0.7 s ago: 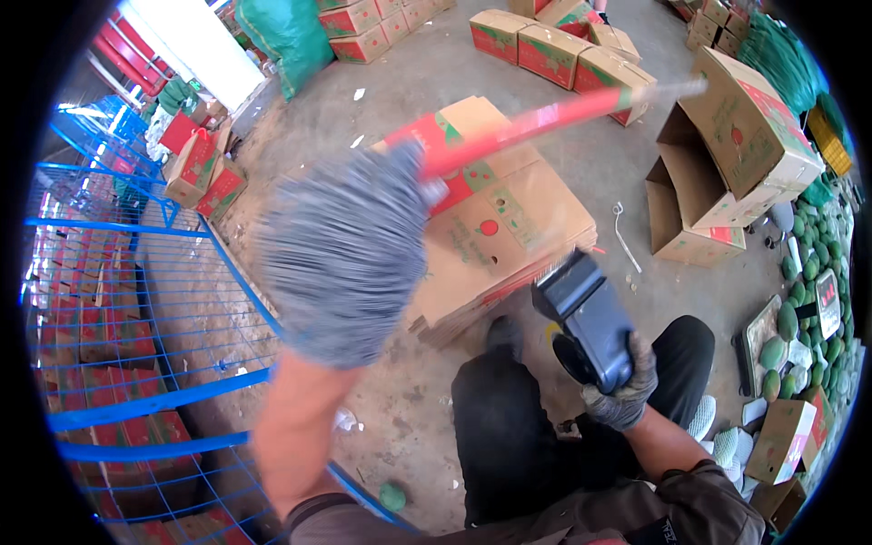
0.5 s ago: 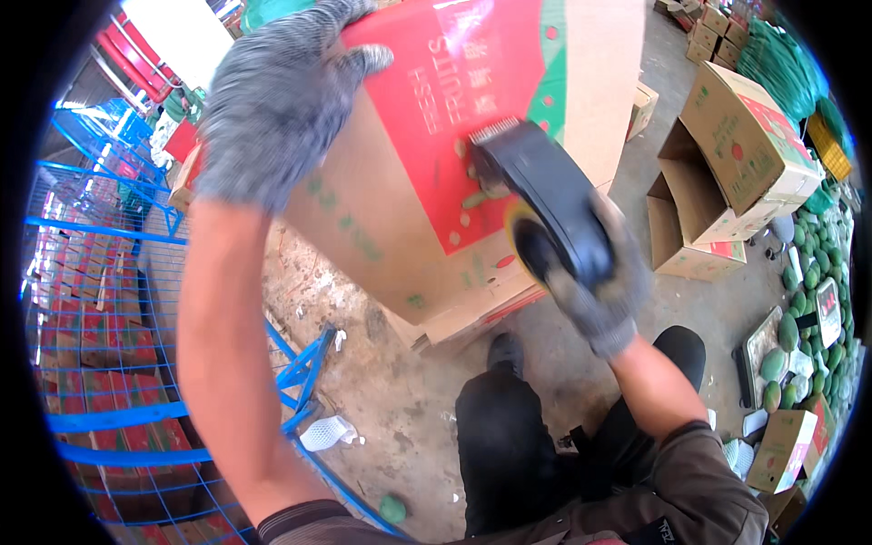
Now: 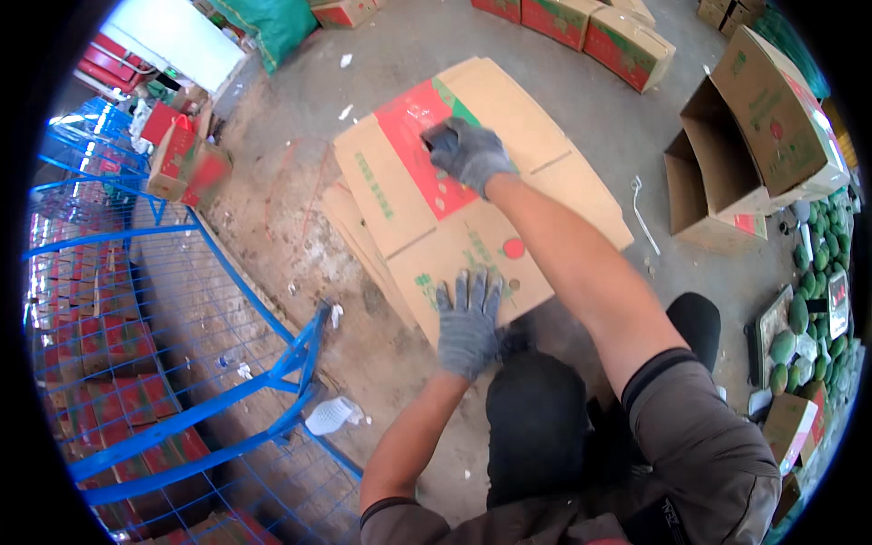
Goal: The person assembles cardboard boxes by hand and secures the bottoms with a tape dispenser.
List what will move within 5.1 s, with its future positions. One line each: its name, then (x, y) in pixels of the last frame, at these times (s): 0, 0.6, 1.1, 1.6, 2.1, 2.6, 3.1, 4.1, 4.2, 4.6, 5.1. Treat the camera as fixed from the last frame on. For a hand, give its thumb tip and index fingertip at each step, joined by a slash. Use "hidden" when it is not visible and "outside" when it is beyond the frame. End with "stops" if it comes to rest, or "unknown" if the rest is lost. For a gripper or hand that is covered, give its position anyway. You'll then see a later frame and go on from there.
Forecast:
printed cardboard fruit box: (480, 204) (547, 247) (737, 392) (679, 402) (675, 382) (674, 404) (673, 398) (680, 379) (679, 385) (658, 343) (658, 380)
black tape dispenser with yellow roll: (447, 140) (600, 340) (637, 402) (658, 441) (695, 401) (680, 413) (687, 398) (737, 303) (757, 310) (736, 220) (696, 312)
left hand: (506, 323)/(494, 276) (521, 343)/(526, 304) (610, 494)/(641, 482) (682, 432)/(675, 370) (686, 405)/(677, 351) (677, 414)/(662, 360) (688, 414)/(664, 360) (644, 461)/(617, 437) (644, 434)/(619, 410) (640, 406)/(633, 388) (641, 412)/(661, 348)
right hand: (438, 156)/(448, 127) (585, 353)/(609, 311) (675, 413)/(687, 387) (653, 412)/(661, 395) (702, 378)/(703, 363) (676, 396)/(680, 382) (680, 385)/(688, 369) (734, 303)/(736, 296) (754, 297)/(753, 292) (730, 226)/(743, 206) (675, 344)/(690, 330)

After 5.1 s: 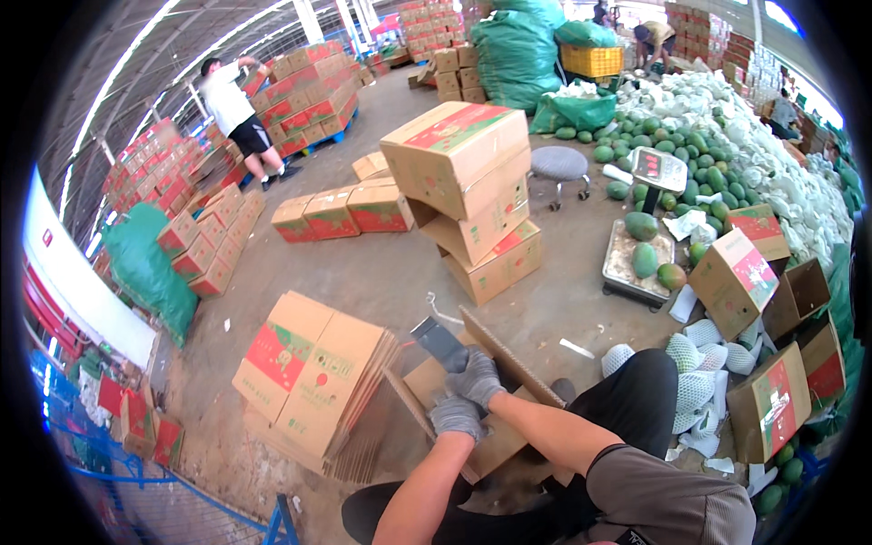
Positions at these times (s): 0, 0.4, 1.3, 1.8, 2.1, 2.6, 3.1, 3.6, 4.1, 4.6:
printed cardboard fruit box: (474, 406) (463, 402) (470, 402) (473, 412) (465, 414) (465, 411) (466, 414) (464, 411) (468, 406) (469, 367)
black tape dispenser with yellow roll: (444, 349) (520, 339) (505, 370) (514, 373) (413, 341) (411, 363) (433, 379) (534, 454) (552, 444) (542, 326)
left hand: (491, 434)/(464, 388) (482, 432)/(450, 388) (459, 341)/(436, 318) (460, 357)/(433, 337) (512, 384)/(487, 354) (516, 379)/(493, 351) (529, 413)/(506, 377) (514, 453)/(471, 430) (514, 445)/(475, 419) (423, 388)/(397, 397)
right hand: (446, 378)/(459, 361) (508, 363)/(519, 350) (512, 395)/(522, 378) (517, 403)/(534, 366) (408, 342)/(422, 315) (390, 357)/(397, 348) (432, 382)/(431, 356) (545, 468)/(540, 434) (536, 453)/(542, 428) (535, 336)/(534, 313)

